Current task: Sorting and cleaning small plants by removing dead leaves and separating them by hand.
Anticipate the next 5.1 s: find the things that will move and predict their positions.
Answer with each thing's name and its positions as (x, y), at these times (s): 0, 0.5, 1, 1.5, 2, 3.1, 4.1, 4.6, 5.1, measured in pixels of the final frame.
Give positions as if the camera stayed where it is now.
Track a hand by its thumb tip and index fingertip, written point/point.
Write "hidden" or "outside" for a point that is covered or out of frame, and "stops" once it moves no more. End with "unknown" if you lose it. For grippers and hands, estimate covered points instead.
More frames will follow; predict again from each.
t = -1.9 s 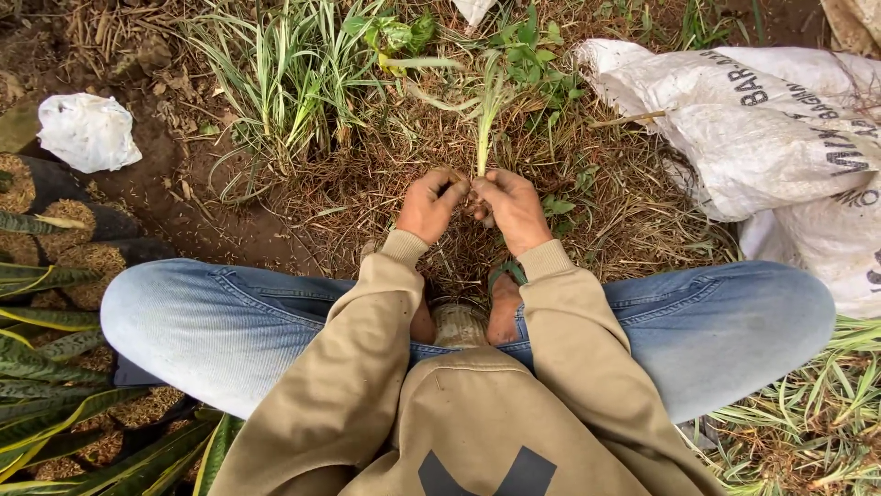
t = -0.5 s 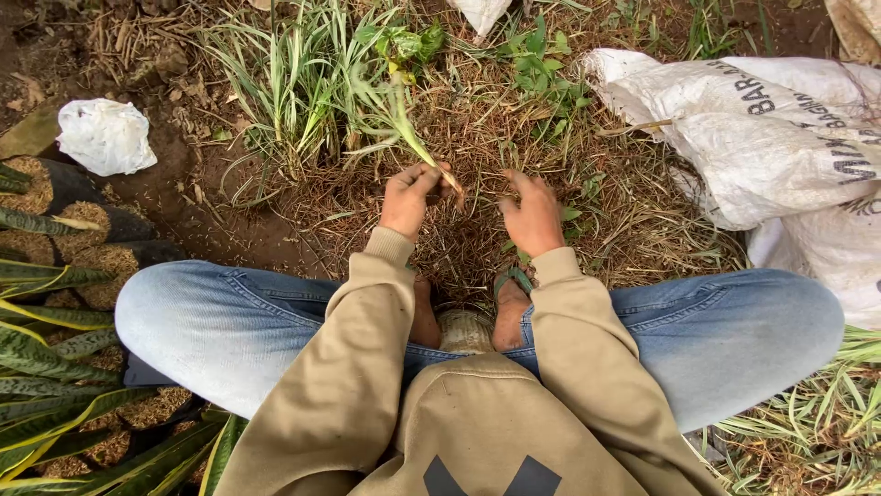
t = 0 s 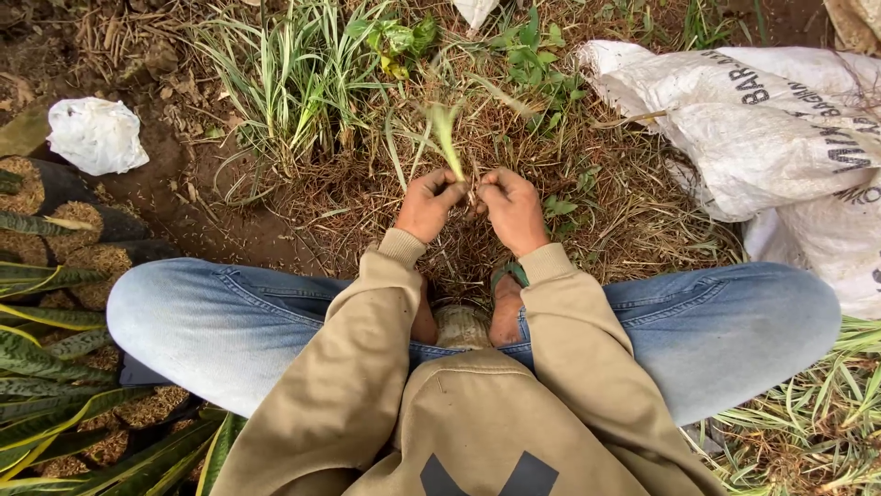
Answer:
single pale green plant shoot: (445, 135) (403, 136) (389, 135) (367, 144) (759, 173) hidden hidden hidden hidden
large clump of striped grassy plants: (296, 80) (296, 80) (296, 80) (296, 80) (296, 80) (322, 74) (358, 77) (358, 89) (350, 88)
broad-leaved green weed sprig: (399, 41) (399, 41) (399, 41) (399, 41) (399, 41) (402, 40) (441, 61) (435, 78) (485, 72)
left hand: (464, 186)/(468, 186) (440, 168)/(439, 172) (424, 160)/(427, 158) (403, 147)/(409, 144) (703, 279)/(788, 301) (351, 173)/(327, 162) (348, 168)/(315, 157) (356, 168)/(318, 144) (370, 162)/(332, 147)
right hand: (485, 189)/(476, 191) (473, 194)/(468, 196) (502, 180)/(498, 184) (495, 196)/(492, 206) (464, 203)/(468, 208) (467, 211)/(471, 202) (461, 126)/(454, 148) (439, 161)/(430, 172) (442, 178)/(458, 174)

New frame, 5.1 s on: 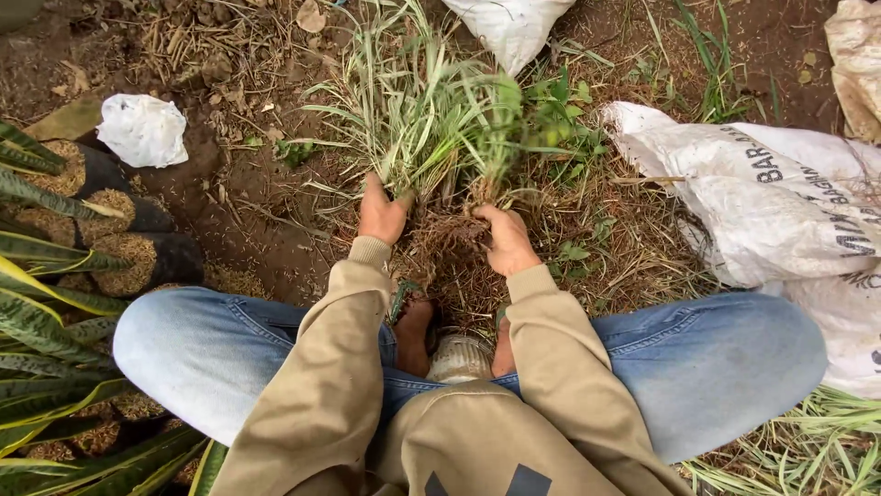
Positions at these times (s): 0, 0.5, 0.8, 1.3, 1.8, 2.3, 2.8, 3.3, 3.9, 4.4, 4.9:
large clump of striped grassy plants: (410, 124) (407, 121) (415, 114) (348, 69) (357, 97) stops
small tuft of striped grassy leaves: (493, 145) (533, 163) (523, 170) (603, 144) (538, 112) (443, 176) (482, 183) (596, 128) (536, 131) (410, 136) (441, 140)
broad-leaved green weed sprig: (530, 121) (585, 125) (587, 131) (645, 183) (677, 79) (526, 64) (573, 150) (356, 37) (647, 14) stops
left hand: (409, 190)/(373, 171) (402, 182)/(390, 173) (409, 180)/(399, 174) (333, 124)/(314, 118) (444, 146)/(442, 134) (457, 203)/(453, 204) (437, 186)/(434, 193) (333, 140)/(326, 143) (513, 131)/(507, 131) (445, 205)/(435, 197) (430, 209)/(432, 194)
right hand: (473, 214)/(487, 210) (485, 222)/(498, 222) (484, 233)/(485, 237) (560, 197)/(596, 195) (523, 199)/(526, 163) (499, 227)/(511, 169) (541, 219)/(544, 196) (622, 203)/(639, 199) (542, 202)/(563, 192) (468, 228)/(456, 198) (506, 200)/(501, 188)

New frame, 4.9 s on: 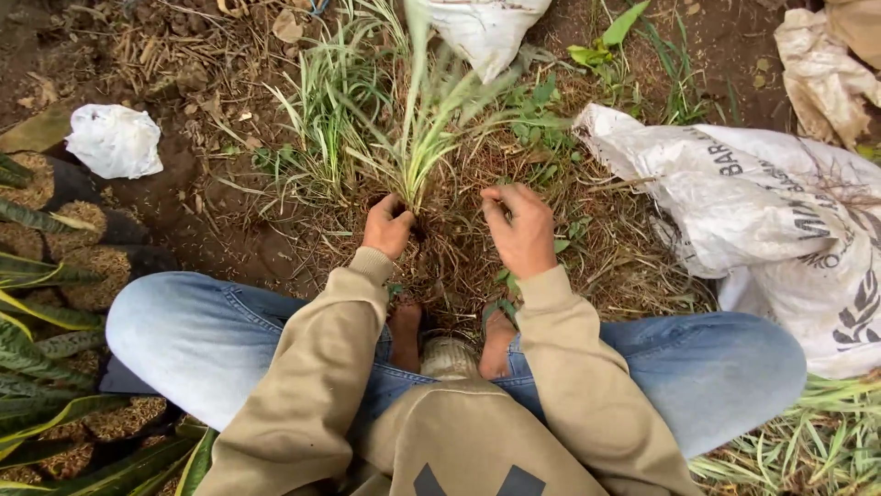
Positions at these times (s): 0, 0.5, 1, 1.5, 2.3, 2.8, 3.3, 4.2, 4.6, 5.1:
small tuft of striped grassy leaves: (420, 152) (475, 170) (464, 167) (471, 181) (468, 162) (378, 131) (476, 161) (470, 164) stops
left hand: (411, 219)/(413, 205) (461, 224)/(446, 215) (448, 215)/(440, 208) (463, 221)/(446, 211) (453, 212)/(449, 204) (460, 218)/(454, 208) (471, 225)/(458, 213) (455, 225)/(451, 214) (470, 223)/(459, 216) (452, 223)/(452, 220)
right hand: (485, 208)/(480, 197) (464, 222)/(466, 215) (459, 232)/(462, 219) (454, 236)/(475, 250) (453, 245)/(452, 244) (462, 236)/(456, 234) (470, 221)/(463, 219) (473, 212)/(473, 207) (475, 207)/(478, 199) (472, 215)/(478, 209)

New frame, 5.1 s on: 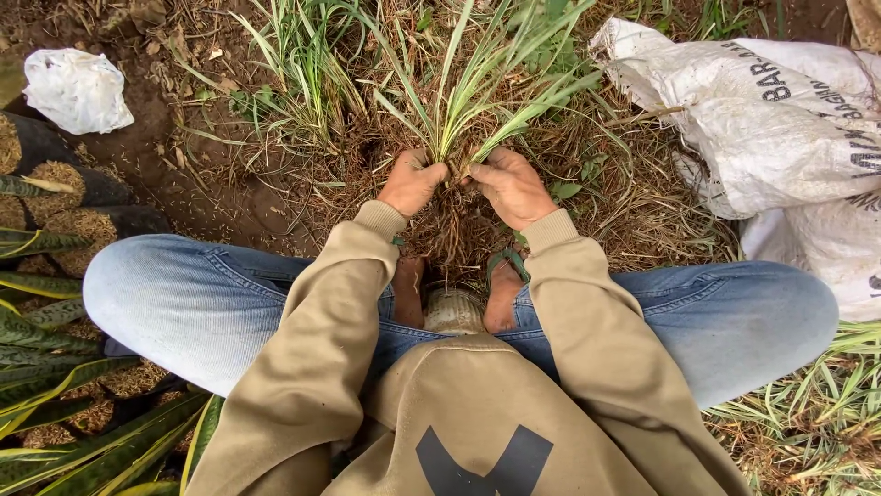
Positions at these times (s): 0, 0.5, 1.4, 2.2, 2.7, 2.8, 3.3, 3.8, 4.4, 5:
small tuft of striped grassy leaves: (465, 110) (463, 98) (457, 103) (477, 107) (451, 105) (451, 107) (365, 69) (443, 101) (503, 119) (511, 120)
left hand: (447, 177)/(447, 173) (451, 178)/(456, 168) (456, 170)/(446, 164) (458, 175)/(456, 172) (472, 164)/(454, 160) (466, 167)/(453, 160) (391, 112)/(402, 117) (450, 153)/(440, 146) (458, 179)/(455, 169) (459, 177)/(458, 158)
right hand: (468, 168)/(474, 161) (470, 167)/(470, 161) (464, 174)/(455, 173) (471, 165)/(470, 168) (464, 181)/(459, 178) (468, 185)/(462, 184) (448, 213)/(449, 222) (460, 191)/(473, 159) (447, 186)/(452, 172) (458, 170)/(463, 166)

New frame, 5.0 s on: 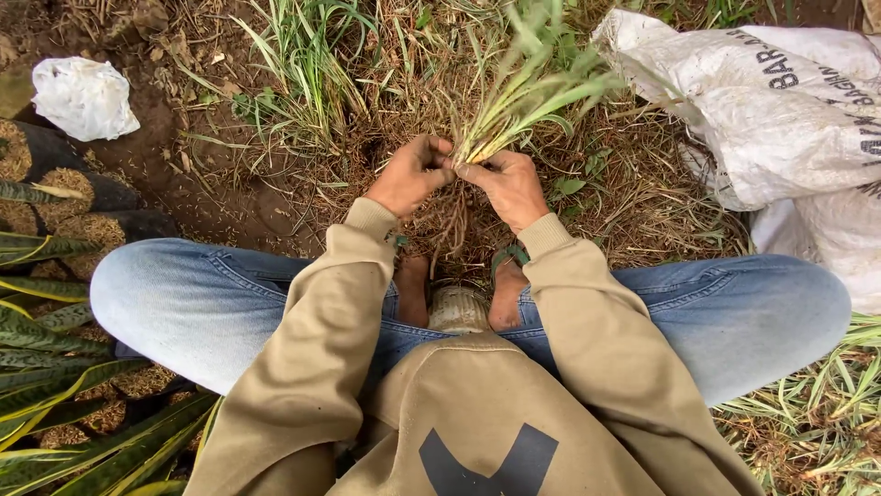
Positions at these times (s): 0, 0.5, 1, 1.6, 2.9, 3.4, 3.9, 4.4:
small tuft of striped grassy leaves: (507, 117) (519, 113) (476, 98) (394, 73) (511, 86) (426, 108) (443, 113) (441, 112)
striped plant shoot with roots: hidden hidden (543, 116) (566, 87) (604, 214) (577, 226) stops
left hand: (456, 176)/(455, 157) (464, 177)/(460, 173) (465, 162)/(459, 165) (421, 144)/(426, 147) (429, 193)/(417, 189) (437, 159)/(436, 165) (448, 159)/(444, 163) (454, 164)/(451, 158)
right hand: (455, 169)/(460, 166) (464, 167)/(469, 158) (483, 159)/(497, 155) (504, 138)/(522, 120) (498, 150)/(495, 153) (464, 175)/(456, 177) (462, 172)/(458, 162) (461, 169)/(461, 166)

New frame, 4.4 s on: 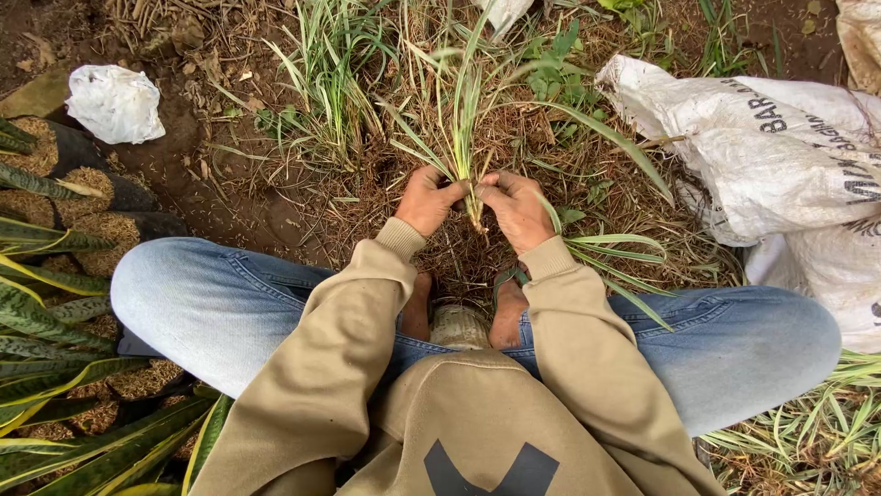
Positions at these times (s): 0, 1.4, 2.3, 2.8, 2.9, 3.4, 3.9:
small tuft of striped grassy leaves: (463, 135) (407, 123) (806, 219) hidden hidden hidden hidden
striped plant shoot with roots: (589, 251) (582, 255) (568, 273) (575, 220) (548, 118) (527, 132) (373, 169)
left hand: (471, 184)/(468, 179) (430, 139)/(413, 135) (494, 231)/(522, 200) (527, 221)/(530, 215) (522, 175)/(525, 169) (491, 189)/(487, 191) (463, 183)/(457, 176)
right hand: (478, 190)/(477, 186) (465, 201)/(453, 206) (864, 345)/(879, 320) outside outside (489, 222)/(507, 195) (469, 195)/(490, 174)

